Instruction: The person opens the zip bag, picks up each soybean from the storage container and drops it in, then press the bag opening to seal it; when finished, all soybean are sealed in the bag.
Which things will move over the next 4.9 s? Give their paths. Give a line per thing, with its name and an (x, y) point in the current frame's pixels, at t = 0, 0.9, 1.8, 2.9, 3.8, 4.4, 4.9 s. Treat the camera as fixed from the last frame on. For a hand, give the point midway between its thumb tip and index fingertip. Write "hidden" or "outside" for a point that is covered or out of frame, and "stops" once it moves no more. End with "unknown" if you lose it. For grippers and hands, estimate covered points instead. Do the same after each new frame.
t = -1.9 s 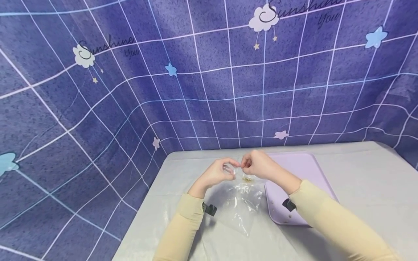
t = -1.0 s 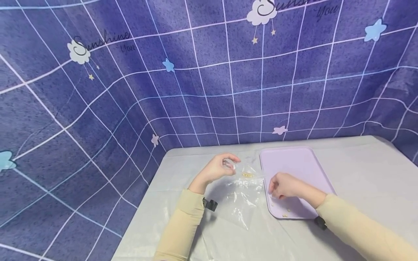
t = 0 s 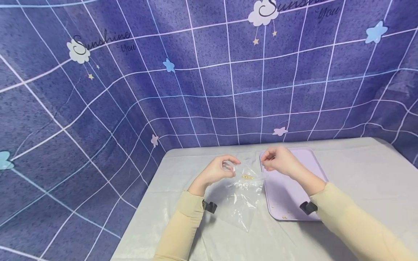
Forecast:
small yellow soybean: (274, 208) (274, 208) (272, 207) (244, 166) hidden hidden hidden
right hand: (258, 165) (257, 163) (270, 208) (241, 168) (282, 206) (282, 209) (281, 213)

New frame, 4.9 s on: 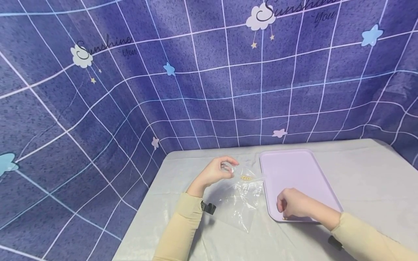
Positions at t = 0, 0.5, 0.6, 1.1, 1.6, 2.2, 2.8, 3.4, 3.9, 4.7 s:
small yellow soybean: (283, 212) (262, 169) (253, 166) (255, 163) hidden hidden hidden hidden hidden hidden
small yellow soybean: (284, 219) (284, 219) (284, 219) (284, 219) (284, 219) (280, 216) (249, 162) (243, 163) hidden hidden
right hand: (280, 214) (259, 172) (251, 169) (252, 165) (277, 209) (275, 210) (247, 165) (242, 166) (271, 181) (279, 216)

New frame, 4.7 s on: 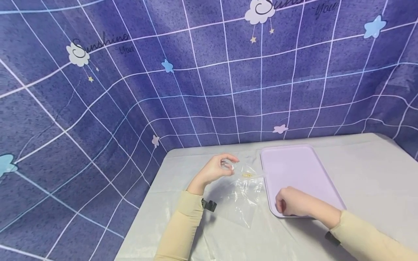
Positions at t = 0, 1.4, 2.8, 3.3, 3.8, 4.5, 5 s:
clear plastic zip bag: (240, 194) (241, 194) (238, 186) (240, 181) stops
small yellow soybean: (283, 214) (255, 169) hidden hidden hidden hidden hidden
left hand: (232, 167) (233, 167) (224, 158) (214, 154) (215, 145) (248, 148) (248, 149)
right hand: (280, 213) (256, 171) (253, 165) (255, 154) (255, 149) (251, 147) (252, 148)

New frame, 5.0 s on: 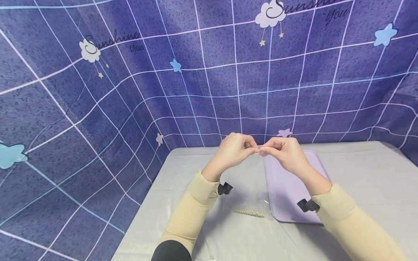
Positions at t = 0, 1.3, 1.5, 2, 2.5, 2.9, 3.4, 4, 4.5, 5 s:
left hand: (253, 150) (244, 152) (244, 153) (245, 155) (242, 154) (241, 154) (236, 154) (224, 154) (212, 152) (209, 151)
right hand: (257, 150) (256, 151) (255, 152) (253, 153) (253, 154) (253, 154) (256, 153) (256, 153) (264, 156) (264, 154)

